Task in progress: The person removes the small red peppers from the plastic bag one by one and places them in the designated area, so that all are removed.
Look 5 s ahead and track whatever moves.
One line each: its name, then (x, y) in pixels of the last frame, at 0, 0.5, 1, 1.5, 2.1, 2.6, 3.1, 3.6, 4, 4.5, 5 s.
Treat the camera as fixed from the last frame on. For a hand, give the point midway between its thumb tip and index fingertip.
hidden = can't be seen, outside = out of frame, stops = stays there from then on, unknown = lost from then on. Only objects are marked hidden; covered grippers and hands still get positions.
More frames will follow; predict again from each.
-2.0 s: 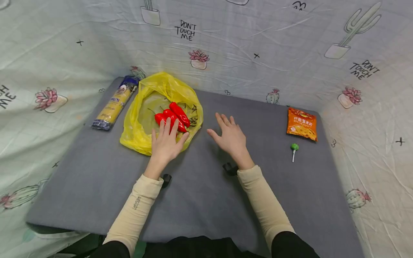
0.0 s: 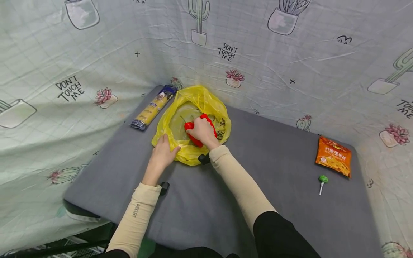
small red pepper: (192, 133) (191, 133) (190, 135) (194, 129) (213, 119) (240, 126) (254, 137) (256, 140) (257, 140) (251, 143) (251, 143)
right hand: (188, 130) (188, 133) (188, 136) (189, 127) (208, 118) (235, 119) (254, 130) (256, 134) (256, 135) (242, 118) (208, 115)

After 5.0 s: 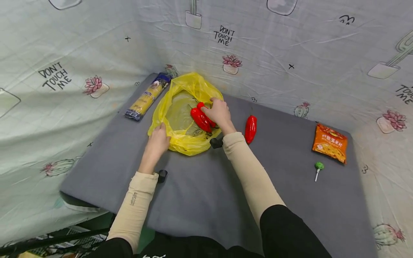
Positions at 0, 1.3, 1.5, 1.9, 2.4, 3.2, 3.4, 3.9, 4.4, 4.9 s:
small red pepper: (200, 120) (194, 121) (193, 122) (192, 122) (193, 123) (198, 111) (201, 109) (214, 107) (232, 109) (250, 112)
right hand: (204, 103) (194, 119) (193, 121) (190, 124) (192, 125) (195, 114) (198, 111) (212, 109) (229, 106) (249, 109)

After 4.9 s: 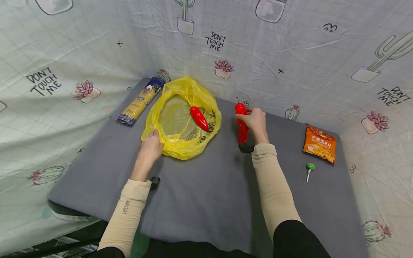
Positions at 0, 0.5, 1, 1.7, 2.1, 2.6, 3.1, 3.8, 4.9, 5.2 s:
small red pepper: (242, 115) (252, 121) (257, 130) (255, 134) stops
right hand: (241, 112) (254, 116) (260, 126) (256, 131) (256, 130) (249, 113) (219, 99) (199, 100) (193, 113) (194, 113)

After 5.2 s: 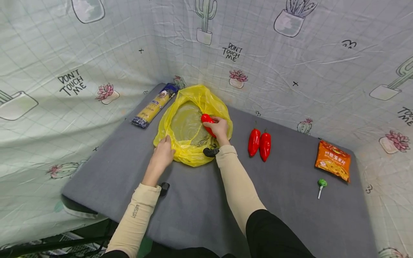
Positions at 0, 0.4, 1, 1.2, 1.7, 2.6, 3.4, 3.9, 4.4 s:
small red pepper: (208, 124) (209, 125) (212, 121) (214, 120) (226, 115) (256, 122) (279, 139) (280, 145) (279, 144)
right hand: (206, 120) (207, 119) (209, 115) (212, 113) (224, 107) (256, 116) (280, 133) (283, 140) (282, 140)

